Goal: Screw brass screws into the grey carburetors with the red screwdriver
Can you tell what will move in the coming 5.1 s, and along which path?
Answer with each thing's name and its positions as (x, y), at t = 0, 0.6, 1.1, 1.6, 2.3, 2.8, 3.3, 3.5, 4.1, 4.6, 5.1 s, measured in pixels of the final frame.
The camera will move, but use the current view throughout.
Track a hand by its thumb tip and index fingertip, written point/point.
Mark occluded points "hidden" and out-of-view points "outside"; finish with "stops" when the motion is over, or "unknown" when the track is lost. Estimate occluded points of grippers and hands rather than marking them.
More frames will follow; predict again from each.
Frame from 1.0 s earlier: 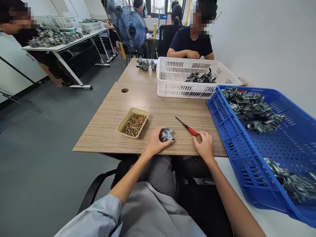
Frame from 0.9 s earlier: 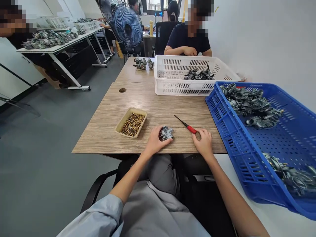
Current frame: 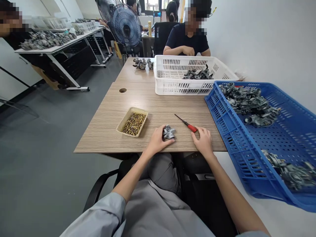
red-handled screwdriver: (188, 125) (188, 125) (191, 127) (192, 129) (192, 136) (191, 138) stops
right hand: (193, 133)/(193, 128) (193, 133)/(194, 131) (194, 133)/(193, 129) (199, 132)/(195, 133) (194, 136)/(192, 141) (195, 137)/(192, 145) stops

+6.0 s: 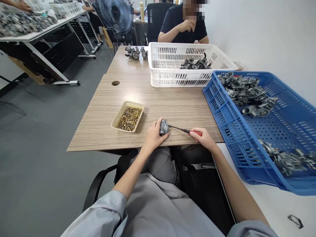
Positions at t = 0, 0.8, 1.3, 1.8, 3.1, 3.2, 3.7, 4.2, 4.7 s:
left hand: (168, 133)/(164, 117) (168, 132)/(164, 117) (168, 133)/(164, 118) (168, 133)/(164, 117) (168, 132)/(164, 117) (168, 133)/(164, 117) (168, 132)/(164, 118) (167, 132)/(162, 117) (154, 127)/(150, 118)
right hand: (189, 132)/(190, 137) (188, 133)/(189, 137) (187, 133)/(189, 137) (187, 133)/(189, 137) (189, 128)/(188, 135) (190, 127)/(188, 133) (194, 130)/(193, 134) (195, 129)/(193, 134) (196, 128)/(193, 132)

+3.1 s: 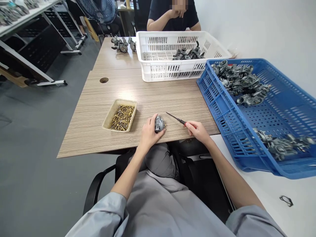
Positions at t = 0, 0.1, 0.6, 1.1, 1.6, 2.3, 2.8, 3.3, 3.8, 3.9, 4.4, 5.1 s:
red-handled screwdriver: (184, 122) (184, 121) (186, 125) (188, 124) (188, 122) (191, 118) (152, 93) (131, 100) (135, 101) (133, 98) (131, 103) (129, 112)
left hand: (164, 129)/(158, 113) (164, 129)/(158, 113) (163, 129)/(158, 114) (163, 129)/(156, 113) (148, 125)/(143, 115) (105, 99)/(108, 98) (107, 99)/(109, 98) (112, 102)/(113, 100) stops
right hand: (185, 123)/(184, 129) (186, 122)/(184, 128) (190, 124)/(189, 129) (190, 123)/(189, 128) (192, 122)/(189, 126) (195, 118)/(191, 119) (152, 92)/(152, 93) (130, 100)/(132, 102) (134, 100)/(136, 102) (133, 98)/(135, 100) (132, 105)/(132, 105) (131, 115)/(128, 113)

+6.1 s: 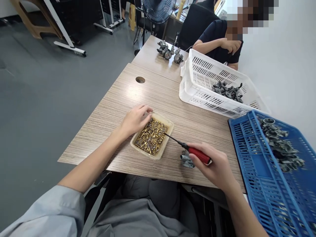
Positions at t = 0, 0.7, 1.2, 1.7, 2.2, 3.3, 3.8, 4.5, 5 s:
grey metal carburetor: (188, 159) (188, 159) (188, 159) (188, 159) (188, 159) (188, 159) (188, 153) (189, 149) (189, 145)
red-handled screwdriver: (187, 147) (230, 169) (232, 172) (239, 175) (237, 173) (237, 173) (237, 173) (237, 174) (232, 177)
left hand: (151, 115)/(151, 114) (164, 128)/(163, 129) (163, 128)/(163, 130) (164, 127)/(164, 129) (178, 133)/(175, 130) (194, 160)/(191, 159) (192, 161)/(192, 144) (194, 160)/(198, 145) (195, 153)/(192, 138)
right hand: (191, 154)/(187, 147) (239, 170)/(227, 164) (241, 173)/(230, 170) (251, 177)/(238, 175) (247, 175)/(236, 172) (248, 176)/(236, 173) (248, 176)/(236, 173) (249, 177)/(235, 171) (243, 181)/(228, 173)

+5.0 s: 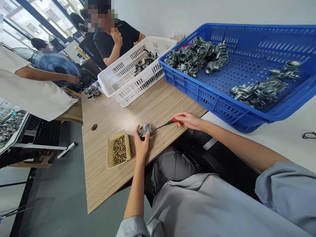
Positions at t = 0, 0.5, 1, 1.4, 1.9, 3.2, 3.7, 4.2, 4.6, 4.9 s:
red-handled screwdriver: (171, 122) (170, 124) (170, 124) (170, 124) (170, 125) (170, 124) (166, 127) stops
left hand: (148, 132)/(141, 125) (150, 134)/(147, 128) stops
right hand: (174, 118)/(171, 121) (173, 121)/(170, 124) (173, 122)/(170, 123) (173, 123)/(170, 124) (172, 124)/(170, 124) (172, 124)/(172, 125) (169, 127)/(168, 127) stops

